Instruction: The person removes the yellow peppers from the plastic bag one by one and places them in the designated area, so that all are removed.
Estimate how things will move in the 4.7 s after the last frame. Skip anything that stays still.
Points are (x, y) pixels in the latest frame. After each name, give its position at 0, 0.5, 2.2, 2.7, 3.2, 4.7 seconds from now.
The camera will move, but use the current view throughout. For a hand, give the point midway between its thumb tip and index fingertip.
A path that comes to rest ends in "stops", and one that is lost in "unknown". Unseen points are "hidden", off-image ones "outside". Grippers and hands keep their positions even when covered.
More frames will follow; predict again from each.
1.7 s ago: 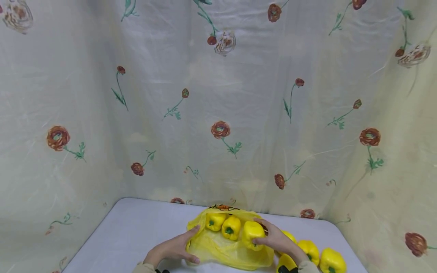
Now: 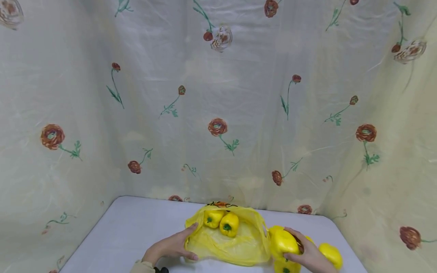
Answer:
yellow bell pepper: (285, 245) (299, 247) hidden hidden (312, 268) (312, 268)
right hand: (283, 232) (298, 234) unknown

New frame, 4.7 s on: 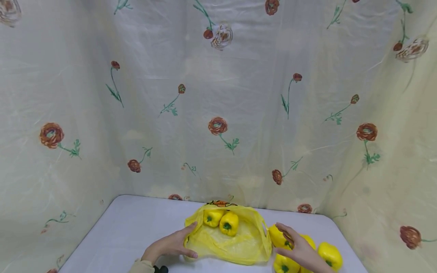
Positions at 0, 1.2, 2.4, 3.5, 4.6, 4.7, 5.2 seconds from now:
right hand: (275, 227) (248, 212) (237, 208) (234, 214) (233, 217) stops

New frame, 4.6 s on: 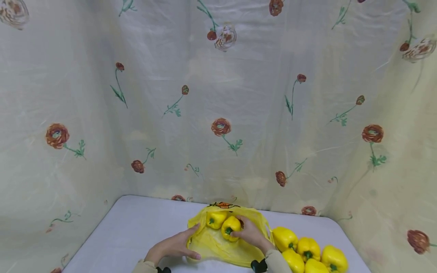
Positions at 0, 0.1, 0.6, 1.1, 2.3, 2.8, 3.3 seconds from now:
yellow bell pepper: (231, 228) (232, 229) (231, 231) (231, 234) (244, 235) (260, 242) (277, 252)
right hand: (236, 219) (236, 219) (236, 221) (235, 224) (247, 224) (262, 230) (278, 240)

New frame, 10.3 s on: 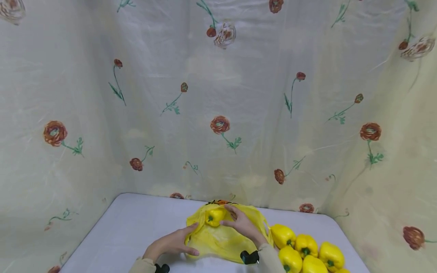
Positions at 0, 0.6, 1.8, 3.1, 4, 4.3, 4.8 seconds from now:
yellow bell pepper: (215, 217) (215, 217) (213, 218) (216, 227) (221, 230) (226, 233) (237, 238)
right hand: (226, 207) (223, 207) (220, 209) (223, 218) (228, 221) (232, 223) (242, 228)

